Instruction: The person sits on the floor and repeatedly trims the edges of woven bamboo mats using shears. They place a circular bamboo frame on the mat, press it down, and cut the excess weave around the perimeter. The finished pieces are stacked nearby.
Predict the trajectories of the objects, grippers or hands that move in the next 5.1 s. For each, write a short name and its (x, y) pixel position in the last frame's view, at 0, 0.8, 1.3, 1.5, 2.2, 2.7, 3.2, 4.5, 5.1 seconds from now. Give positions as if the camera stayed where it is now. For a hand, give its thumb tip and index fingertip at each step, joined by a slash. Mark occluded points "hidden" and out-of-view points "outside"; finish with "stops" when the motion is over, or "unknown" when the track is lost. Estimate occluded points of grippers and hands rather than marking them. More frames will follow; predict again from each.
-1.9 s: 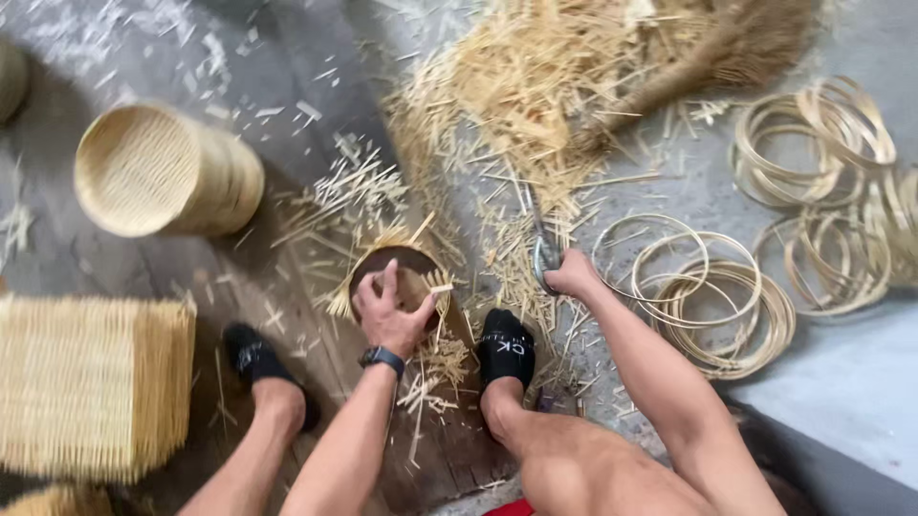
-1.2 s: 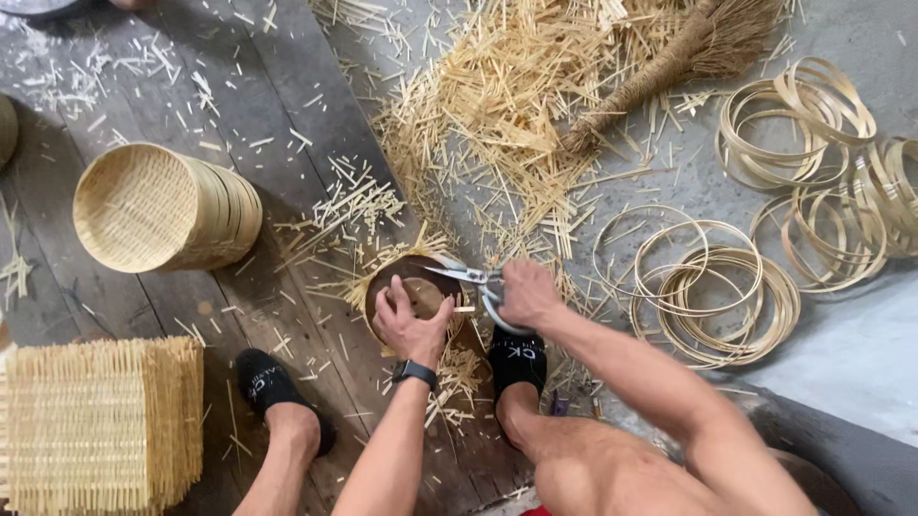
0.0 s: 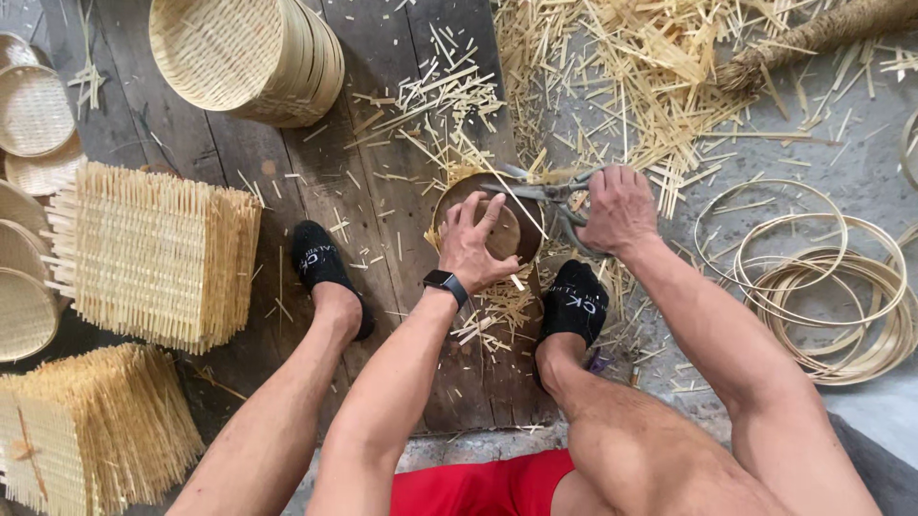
large metal shears: (556, 198) (553, 194) (559, 195) (560, 197) (551, 193) (556, 197) (559, 198) (569, 208) (585, 209)
left hand: (511, 263)/(504, 194) (497, 267)/(510, 206) (503, 245)/(488, 196) (504, 242)/(470, 196) (500, 259)/(493, 202) (497, 265)/(496, 206) (511, 248)/(458, 191) (499, 275)/(496, 202) (483, 281)/(511, 219)
right hand: (576, 204)/(604, 193) (579, 204)/(608, 194) (579, 215)/(613, 197) (590, 193)/(608, 202) (582, 207)/(599, 193) (587, 197)/(606, 202) (584, 205)/(607, 196) (592, 214)/(615, 209) (605, 213)/(616, 216)

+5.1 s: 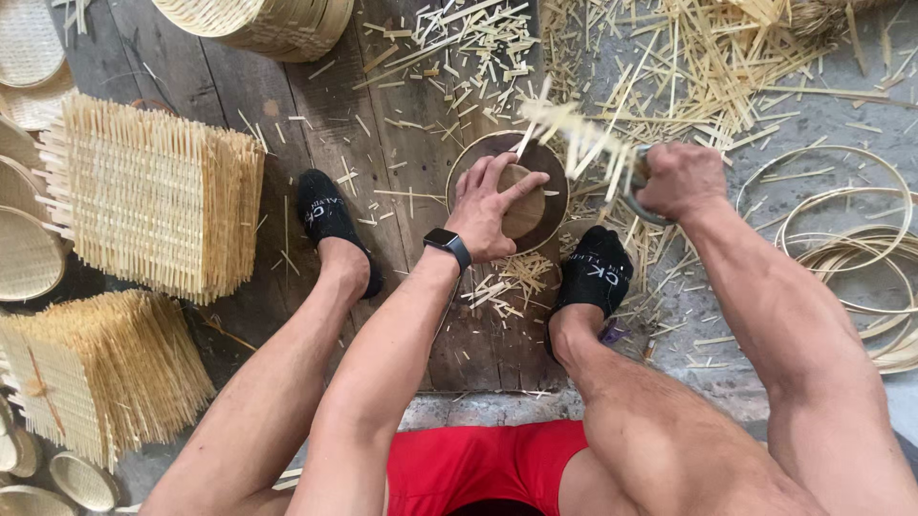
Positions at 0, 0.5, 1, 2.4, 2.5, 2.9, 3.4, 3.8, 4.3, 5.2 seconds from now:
large metal shears: (631, 169) (676, 135) (701, 117) stops
round dark wooden mold with knob: (508, 192) (509, 203) (518, 218) (503, 204) (504, 207) (509, 216) (554, 195) (576, 236) (560, 230) (565, 225)
round woven bamboo tray: (508, 192) (508, 203) (517, 215) (503, 204) (504, 206) (503, 213) (532, 182) (469, 171) (490, 113) outside
left hand: (507, 243)/(544, 176) (492, 138)/(483, 143) (514, 152)/(504, 144) (482, 246)/(472, 225) (489, 251)/(476, 227) (469, 247)/(458, 203) (500, 208)/(495, 165) (417, 135)/(414, 135) (495, 187)/(505, 162) outside
right hand: (649, 174)/(661, 178) (628, 177)/(648, 169) (554, 188)/(561, 184) (545, 224)/(537, 228) (543, 229)/(535, 228) (552, 209)/(575, 195) (531, 231)/(564, 188) (612, 251)/(578, 227) (612, 246)/(575, 218) (615, 240)/(578, 217)

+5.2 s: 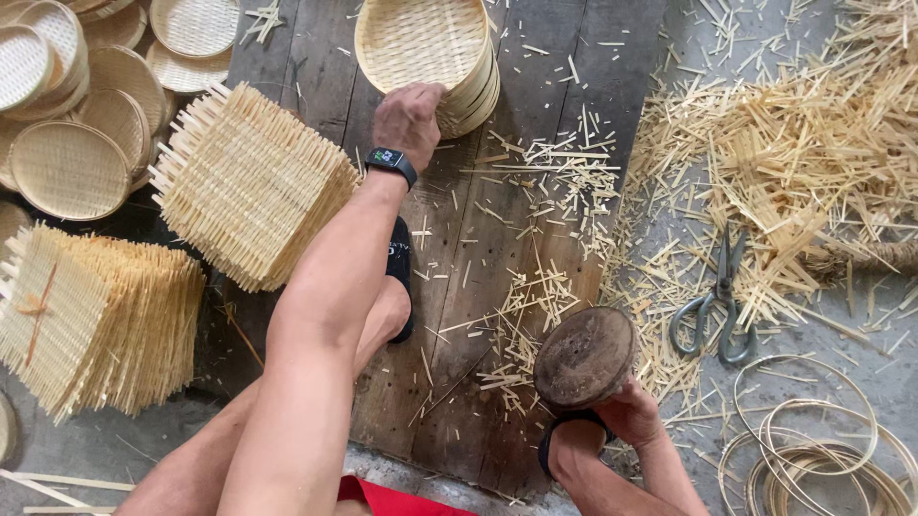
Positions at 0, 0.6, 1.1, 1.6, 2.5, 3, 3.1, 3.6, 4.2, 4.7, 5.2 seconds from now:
round dark wooden mold with knob: (585, 358) (568, 289) (554, 286) (554, 286) hidden hidden hidden hidden hidden hidden hidden
round woven bamboo tray: (422, 37) (415, 60) stops
woven bamboo mat: (241, 183) (241, 183) (244, 174) (469, 190) (524, 290) (557, 300) stops
thin bamboo hoop: (806, 416) (806, 416) (806, 416) (806, 416) (806, 416) (715, 374) (698, 385) (618, 403) (611, 425) (575, 342) (568, 333)
left hand: (426, 96)/(443, 91) (525, 266)/(518, 247) (308, 217)/(278, 204) (478, 325)/(470, 270) (481, 289)/(467, 266) (647, 330)/(649, 304) (665, 319)/(663, 330) (583, 295)/(593, 335) (553, 271)/(550, 338) (515, 249)/(524, 262) (496, 244)/(508, 274)
right hand: (625, 388)/(594, 355) (624, 305)/(589, 294) (602, 322)/(584, 324) (645, 315)/(618, 309) (667, 360)/(692, 354) (804, 421)/(782, 409) (806, 399)/(775, 391) (673, 341)/(686, 323) (569, 342)/(581, 348) (679, 296)/(661, 323) (671, 292)/(637, 310)

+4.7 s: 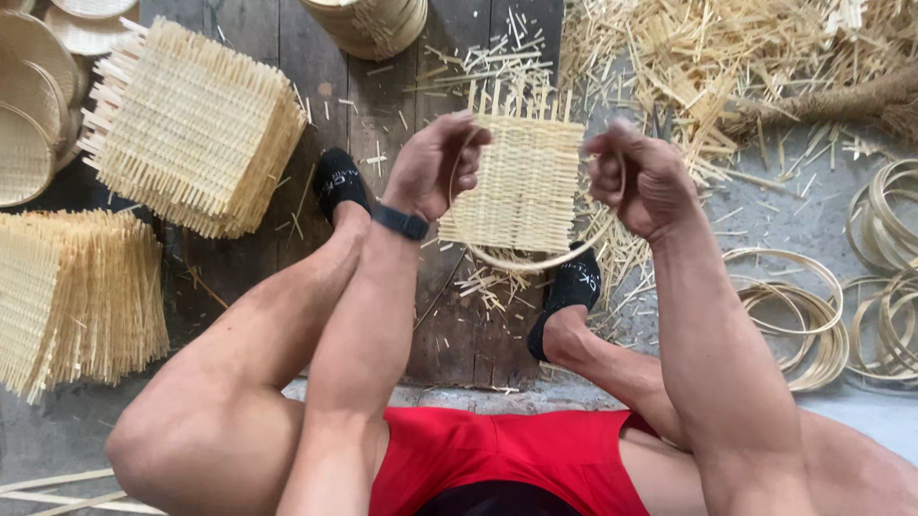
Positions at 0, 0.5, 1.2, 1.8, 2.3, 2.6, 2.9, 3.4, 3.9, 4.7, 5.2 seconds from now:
large metal shears: (658, 181) (658, 181) (658, 181) (658, 181) (658, 181) (658, 181) (658, 181) (658, 181) (658, 181) (658, 181) (661, 204)
thin bamboo hoop: (534, 201) (527, 201) (516, 176) (508, 193) (508, 192) (508, 193) (511, 192) (517, 196) (511, 206) (506, 193) (508, 192)
left hand: (465, 113)/(476, 126) (448, 123)/(463, 153) (455, 156)/(453, 151) (456, 189)/(446, 181) (456, 191)/(446, 183) (458, 191)/(448, 183) (496, 143)/(494, 130) (509, 144)/(514, 140) (506, 146)/(504, 151) (482, 237)/(501, 224) (538, 210)/(516, 151)
right hand: (614, 126)/(603, 155) (608, 133)/(582, 157) (577, 174)/(578, 167) (561, 190)/(565, 184) (561, 187)/(569, 179) (560, 188)/(568, 181) (514, 221)/(525, 169) (495, 231)/(488, 189) (533, 151)/(525, 158) (637, 214)/(661, 202) (623, 245)/(631, 250)

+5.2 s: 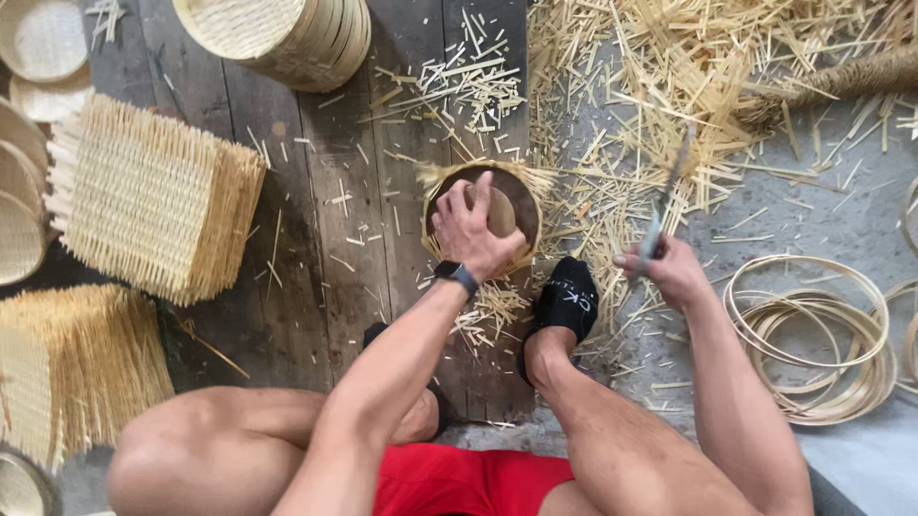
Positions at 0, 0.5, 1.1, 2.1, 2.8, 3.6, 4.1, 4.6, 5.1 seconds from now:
large metal shears: (660, 215) (567, 275) (562, 225) (559, 208) (565, 203) (564, 201) (559, 197) (550, 198) (549, 205)
round dark wooden mold with knob: (483, 212) (478, 219) (486, 224) (479, 228) (482, 226) (480, 226) (479, 222) (481, 225) (483, 232)
woven bamboo mat: (483, 209) (481, 216) (487, 224) (479, 230) (480, 225) (480, 225) (476, 221) (479, 223) (482, 231)
left hand: (518, 232)/(486, 171) (508, 253)/(470, 189) (511, 259)/(493, 195) (487, 272)/(497, 205) (497, 262)/(481, 191) (491, 270)/(505, 211) (508, 252)/(484, 193) (496, 262)/(496, 200) (475, 277)/(512, 224)
right hand: (624, 255)/(635, 258) (544, 254)/(543, 270) (584, 244)/(617, 244) (598, 210)/(610, 219) (585, 219)/(611, 212) (587, 215)/(612, 208) (583, 219)/(615, 211) (575, 214)/(605, 208) (587, 217)/(606, 211)

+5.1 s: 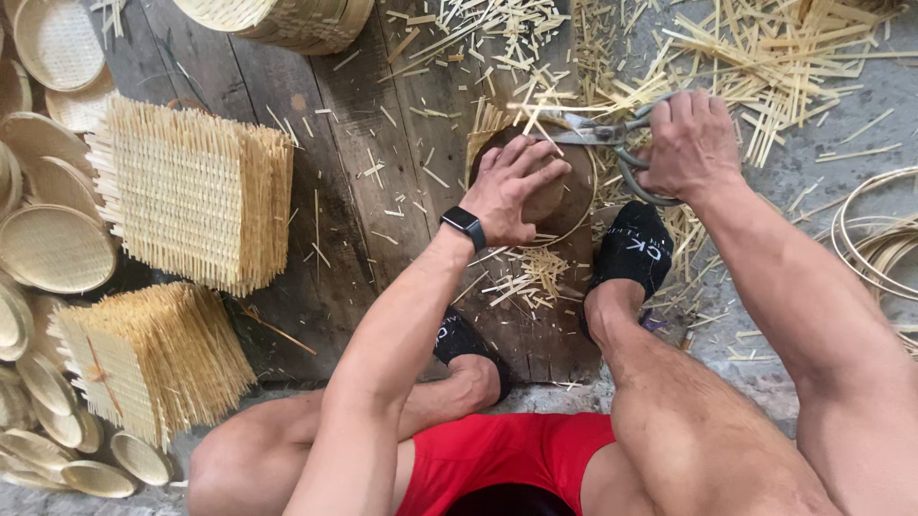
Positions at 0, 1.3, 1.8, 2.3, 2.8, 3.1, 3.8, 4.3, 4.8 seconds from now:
large metal shears: (608, 136) (606, 141) (605, 141) (602, 145) (606, 150) (665, 119) (735, 113) stops
round dark wooden mold with knob: (532, 179) (535, 184) (532, 188) (527, 194) (527, 193) (524, 194) (537, 206) (527, 200) (528, 187)
woven bamboo mat: (531, 178) (535, 183) (532, 188) (527, 194) (527, 193) (524, 194) (537, 203) (528, 199) (531, 189)
thin bamboo hoop: (532, 179) (535, 184) (532, 188) (527, 194) (527, 193) (524, 194) (537, 203) (528, 199) (531, 189)
left hand: (528, 230)/(565, 165) (558, 222)/(567, 154) (555, 230)/(571, 159) (532, 243)/(573, 191) (540, 244)/(570, 184) (532, 249)/(569, 192) (545, 134)/(531, 131) (477, 186)/(467, 183) (472, 205)/(477, 199)
right hand: (654, 144)/(679, 134) (643, 147)/(673, 133) (631, 162)/(670, 137) (642, 160)/(665, 139) (635, 153)/(665, 149) (677, 143)/(715, 156) (583, 189)/(589, 189) (583, 205)/(591, 192) (583, 215)/(581, 201)

